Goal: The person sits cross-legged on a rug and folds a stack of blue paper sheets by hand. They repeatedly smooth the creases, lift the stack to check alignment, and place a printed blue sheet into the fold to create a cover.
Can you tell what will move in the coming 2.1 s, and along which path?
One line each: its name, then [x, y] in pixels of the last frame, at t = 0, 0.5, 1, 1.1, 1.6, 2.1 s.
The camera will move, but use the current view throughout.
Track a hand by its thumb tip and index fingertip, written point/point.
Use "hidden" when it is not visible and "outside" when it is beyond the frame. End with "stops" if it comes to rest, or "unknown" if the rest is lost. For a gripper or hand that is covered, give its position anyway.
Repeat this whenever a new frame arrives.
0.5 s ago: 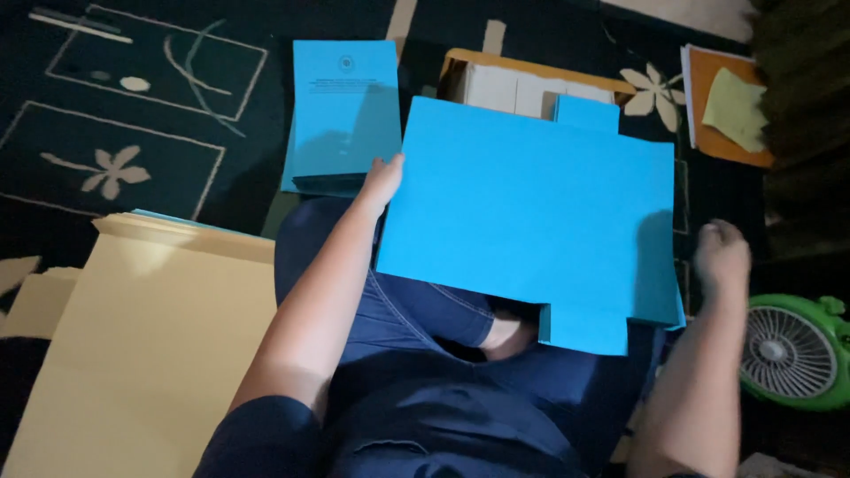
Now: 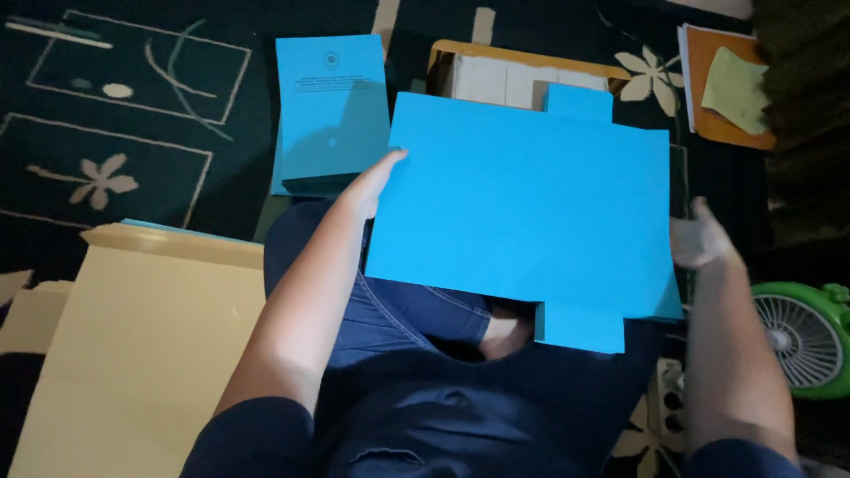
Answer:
left hand: [406, 147]/[413, 161] [411, 158]/[407, 165] [423, 156]/[404, 152] [427, 157]/[403, 147] [417, 160]/[394, 163] [311, 124]/[301, 118]
right hand: [693, 194]/[648, 216] [652, 198]/[660, 220] [625, 202]/[651, 215] [624, 204]/[653, 213] [622, 208]/[648, 220] [492, 172]/[509, 134]

